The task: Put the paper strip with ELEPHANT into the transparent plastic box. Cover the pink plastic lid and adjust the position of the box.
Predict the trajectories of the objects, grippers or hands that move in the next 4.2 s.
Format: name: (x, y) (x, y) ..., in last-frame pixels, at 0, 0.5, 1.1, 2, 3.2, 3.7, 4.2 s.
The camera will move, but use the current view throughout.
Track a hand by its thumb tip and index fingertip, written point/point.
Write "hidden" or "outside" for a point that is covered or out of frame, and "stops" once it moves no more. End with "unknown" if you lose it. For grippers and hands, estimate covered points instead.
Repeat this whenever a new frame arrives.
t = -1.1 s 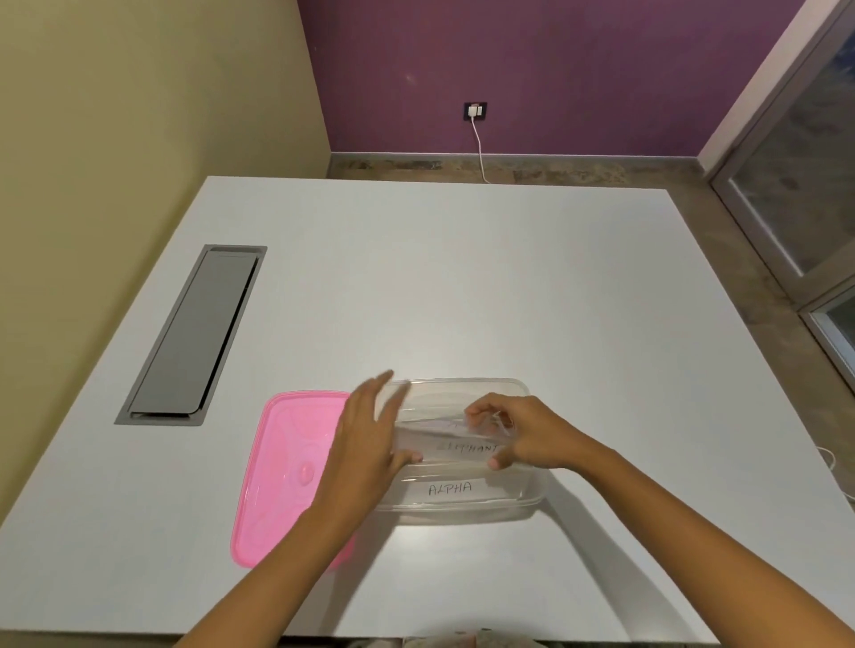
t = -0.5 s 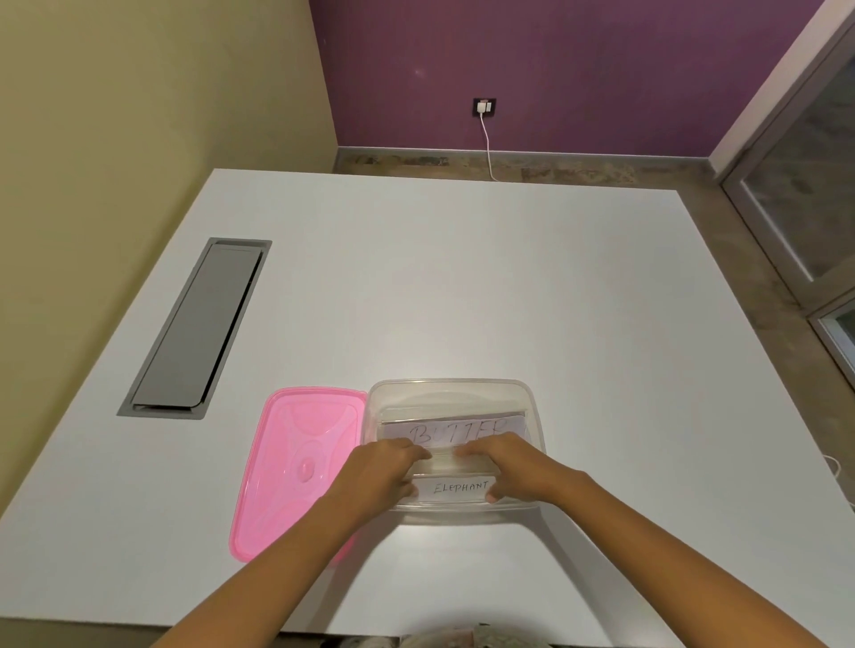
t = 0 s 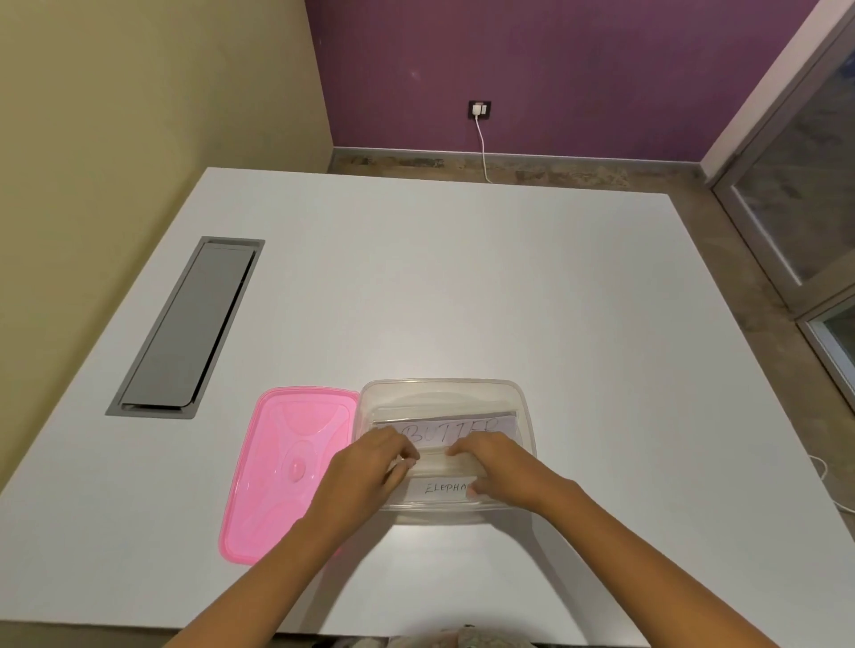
pink plastic lid: (295, 470) (295, 470) (275, 449) (272, 430) (445, 430) (446, 444) (444, 442)
left hand: (411, 460)/(416, 457) (340, 553)/(320, 555) (291, 531)/(295, 531) (283, 537)/(279, 523) (334, 368)/(349, 375) (363, 390)/(355, 397) (372, 386)/(360, 385)
right hand: (469, 486)/(448, 445) (443, 484)/(427, 469) (460, 468)/(440, 459) (464, 455)/(446, 446) (547, 404)/(539, 396) (537, 415)/(531, 407) (531, 414)/(531, 400)

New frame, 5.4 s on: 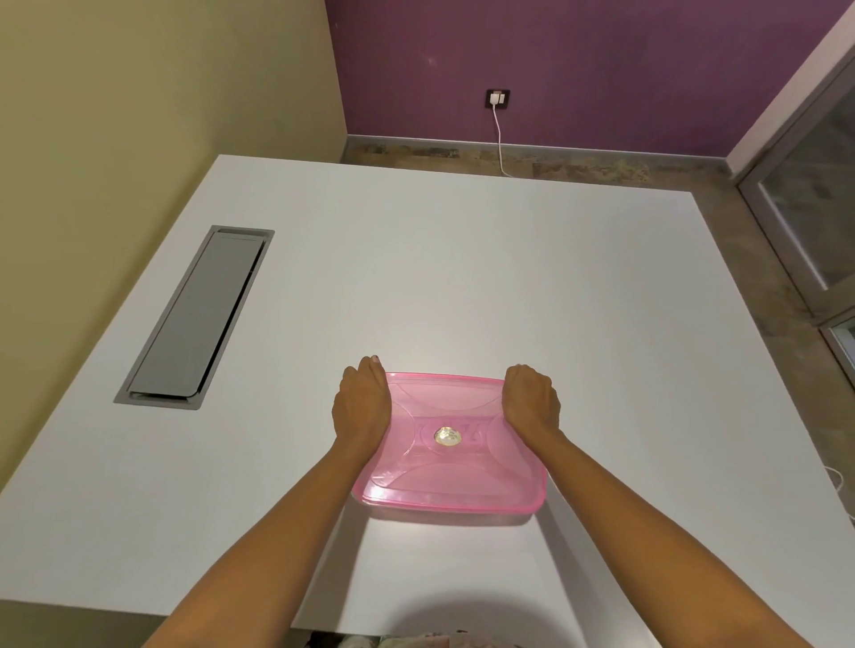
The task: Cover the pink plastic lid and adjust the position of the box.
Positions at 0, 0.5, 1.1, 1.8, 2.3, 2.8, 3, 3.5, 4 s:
left hand: (368, 361)/(373, 383) (366, 370)/(369, 385) (358, 383)/(365, 383) (356, 415)/(355, 442) (335, 423)/(349, 439) (364, 413)/(358, 403) (392, 410)/(384, 368) (395, 405)/(383, 363) (389, 382)/(369, 344)
right hand: (527, 388)/(515, 397) (528, 394)/(514, 396) (526, 392)/(514, 395) (539, 430)/(538, 454) (540, 432)/(539, 456) (529, 422)/(542, 417) (508, 394)/(526, 363) (504, 392)/(527, 358) (500, 382)/(526, 343)

